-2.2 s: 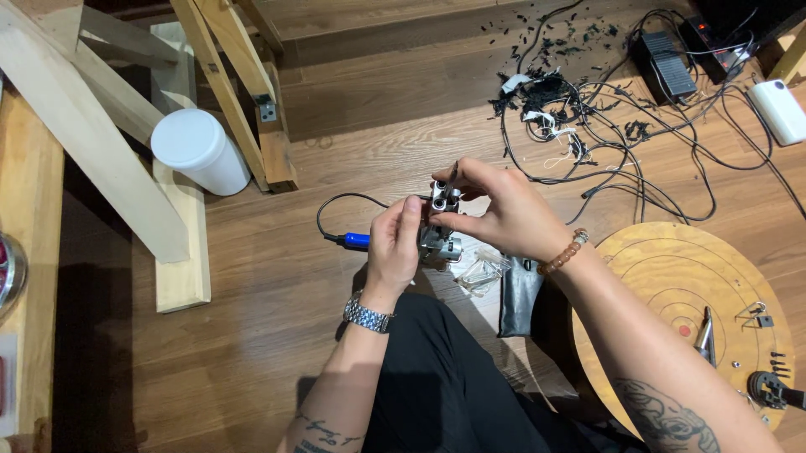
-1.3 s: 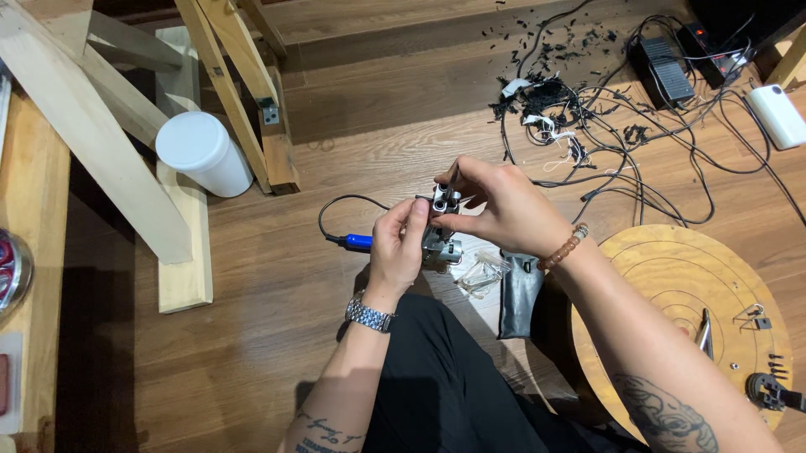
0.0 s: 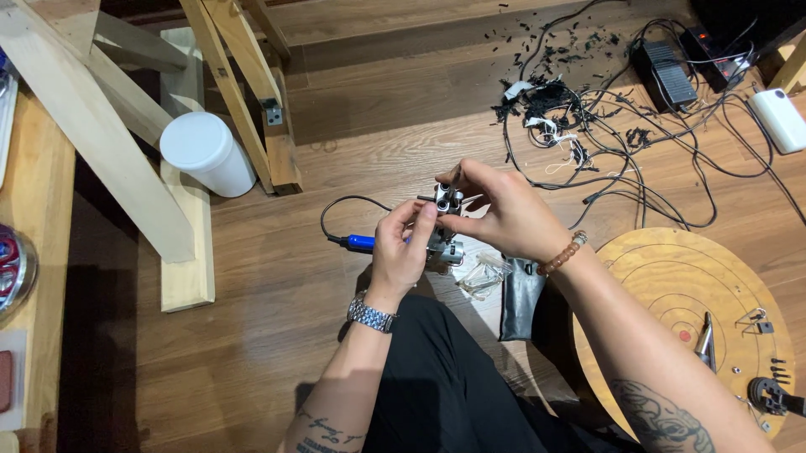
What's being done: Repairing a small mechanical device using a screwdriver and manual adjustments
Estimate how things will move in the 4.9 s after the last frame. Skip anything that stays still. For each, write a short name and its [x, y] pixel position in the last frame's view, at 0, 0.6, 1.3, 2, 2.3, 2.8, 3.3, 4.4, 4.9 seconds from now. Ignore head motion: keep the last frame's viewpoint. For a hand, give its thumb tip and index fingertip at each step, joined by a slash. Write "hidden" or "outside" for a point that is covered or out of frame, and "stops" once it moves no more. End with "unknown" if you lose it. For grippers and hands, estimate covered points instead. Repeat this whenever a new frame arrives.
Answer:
metal mechanical device with blue corded handle: [436, 240] [437, 244] [439, 244] [440, 244] [441, 242] [441, 241] [451, 245] [469, 238] [449, 222]
silver two-hole block with flat metal blade: [448, 198] [450, 196] [449, 197] [454, 195] [454, 194] [455, 194] [475, 195] [511, 195] [464, 181]
left hand: [431, 206]/[442, 218] [443, 208]/[445, 216] [441, 210]/[443, 214] [443, 204]/[444, 210] [443, 203]/[446, 209] [442, 204]/[446, 210] [458, 230]/[465, 210] [483, 209]/[488, 196] [445, 203]/[448, 185]
right hand: [439, 223]/[453, 193] [439, 223]/[452, 193] [440, 224]/[452, 194] [444, 223]/[459, 189] [443, 221]/[458, 190] [444, 221]/[461, 188] [465, 226]/[468, 185] [498, 228]/[498, 188] [467, 203]/[449, 167]

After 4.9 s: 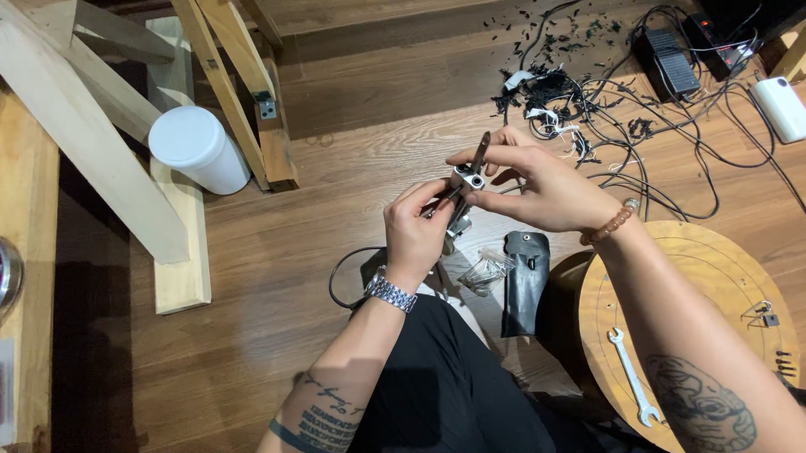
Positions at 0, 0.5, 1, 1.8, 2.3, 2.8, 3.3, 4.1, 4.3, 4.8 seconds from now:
metal mechanical device with blue corded handle: [453, 220] [438, 213] [435, 216] [431, 219] stops
silver two-hole block with flat metal blade: [470, 177] [444, 167] stops
left hand: [448, 199]/[451, 181] [431, 187]/[429, 182] [428, 194]/[425, 178] [426, 161]/[432, 171] stops
right hand: [472, 200]/[454, 163] [453, 190]/[450, 130] [448, 188]/[447, 174] [449, 185]/[455, 184] stops

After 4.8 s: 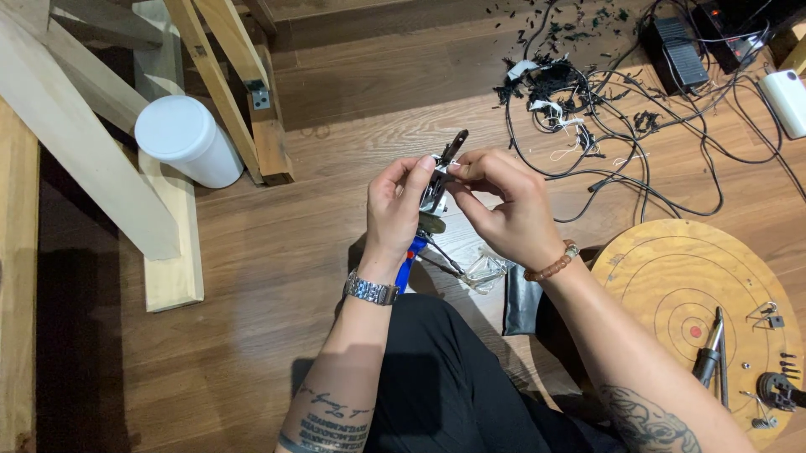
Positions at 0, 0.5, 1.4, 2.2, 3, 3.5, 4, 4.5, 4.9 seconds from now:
silver two-hole block with flat metal blade: [442, 167] [437, 165] [441, 164] [446, 165] [446, 165] [362, 171] [397, 208] [393, 215] [397, 214]
left hand: [432, 160]/[438, 167] [427, 158]/[433, 167] [434, 161]/[434, 167] [432, 157]/[440, 145] [429, 161]/[428, 145] [387, 170]/[380, 150] [425, 194]/[411, 204] [426, 214]/[406, 187] [431, 216]/[416, 189]
right hand: [452, 187]/[457, 180] [451, 183]/[451, 173] [455, 183]/[456, 173] [453, 183]/[459, 157] [446, 186]/[441, 149] [459, 184]/[448, 144] [448, 163]/[441, 163] [449, 162]/[438, 162] [448, 164]/[431, 162]

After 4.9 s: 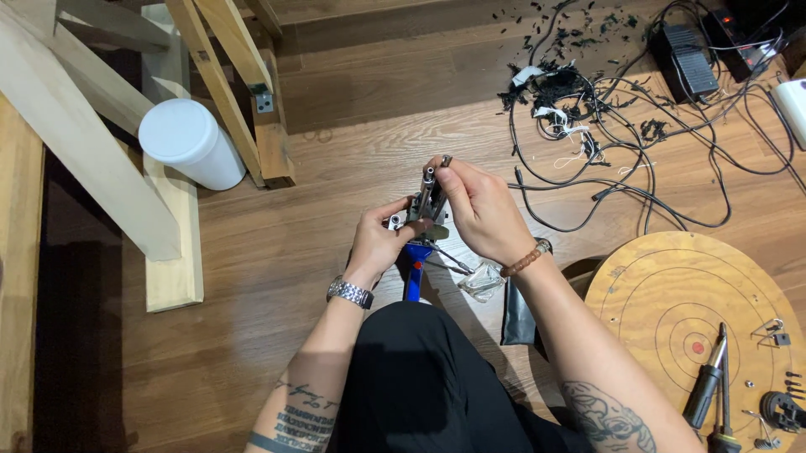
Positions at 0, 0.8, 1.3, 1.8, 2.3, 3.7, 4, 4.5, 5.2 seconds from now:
silver two-hole block with flat metal blade: [397, 220] [393, 205] [379, 206] [379, 189] [419, 194] [432, 190] stops
left hand: [430, 223]/[416, 196] [417, 226]/[426, 198] [406, 222]/[412, 197] [394, 205]/[387, 175] [428, 208]/[416, 166] [445, 207]/[423, 166] stops
right hand: [446, 172]/[430, 170] [427, 223]/[447, 175] [430, 224]/[449, 168] [424, 222]/[450, 192] [421, 223]/[448, 195] [424, 222]/[449, 197] [423, 223]/[450, 196] [425, 226]/[450, 197] [436, 230]/[459, 176]

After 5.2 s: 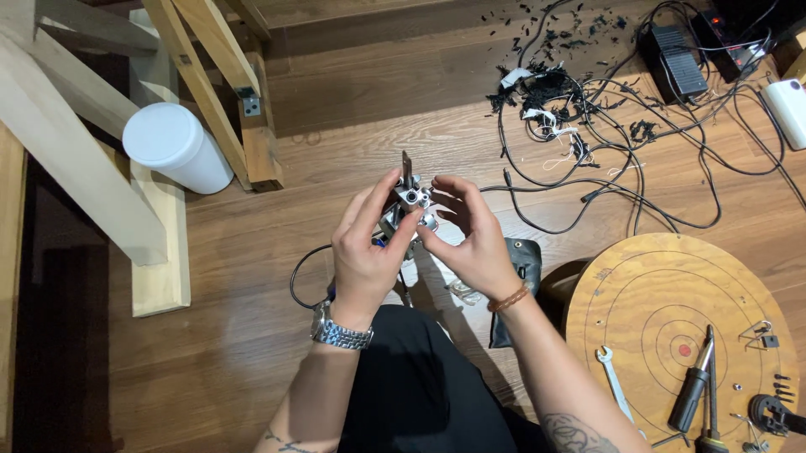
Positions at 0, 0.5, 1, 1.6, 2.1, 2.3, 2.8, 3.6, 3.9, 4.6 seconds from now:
metal mechanical device with blue corded handle: [405, 232] [409, 227] [411, 236] [412, 238] [396, 245] [390, 243] [391, 241] [394, 247] stops
silver two-hole block with flat metal blade: [408, 193] [406, 192] [408, 205] [409, 202] [406, 201] [403, 203] [402, 203] [400, 207] [402, 205] [414, 204]
left hand: [419, 211]/[397, 168] [415, 214]/[401, 166] [405, 221]/[407, 184] [407, 216]/[408, 175] [406, 215]/[383, 175] [385, 211]/[378, 194] [389, 213]/[397, 212] [404, 229]/[404, 216] [404, 226]/[402, 214] [397, 230]/[402, 216]
right hand: [416, 231]/[438, 176] [395, 250]/[401, 219] [386, 256]/[409, 221] [387, 259]/[405, 214] [394, 237]/[384, 173] [394, 227]/[389, 180] [395, 228]/[393, 192] [396, 233]/[399, 203] [394, 232]/[401, 203] [406, 233]/[415, 199]

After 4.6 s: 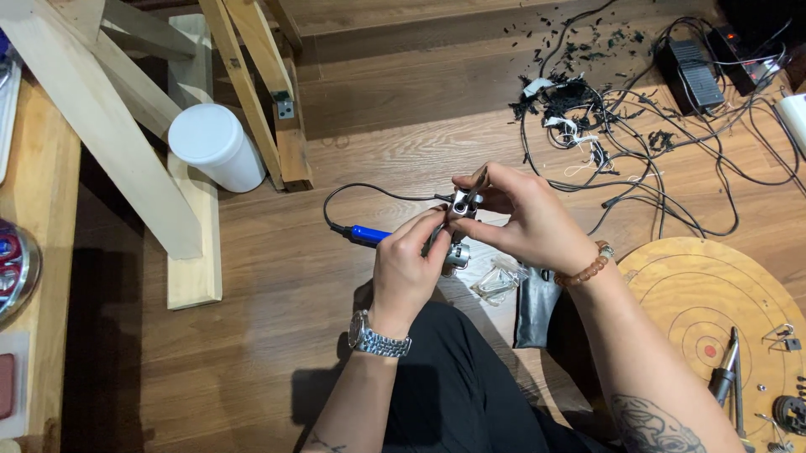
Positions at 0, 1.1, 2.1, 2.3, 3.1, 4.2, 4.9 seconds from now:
metal mechanical device with blue corded handle: [448, 244] [441, 242] [453, 222] [451, 217] [474, 235] [491, 241] [489, 232]
silver two-hole block with flat metal blade: [465, 203] [457, 203] [469, 173] [467, 166] [520, 188] [548, 196] [538, 185]
left hand: [445, 227]/[450, 214] [439, 224]/[446, 213] [445, 195]/[439, 201] [441, 189]/[434, 193] [510, 219]/[508, 192] [534, 224]/[530, 197] [524, 210]/[523, 183]
right hand: [456, 229]/[466, 198] [447, 229]/[462, 203] [459, 193]/[464, 168] [457, 185]/[461, 160] [521, 210]/[516, 170] [541, 221]/[541, 185] [533, 208]/[530, 172]

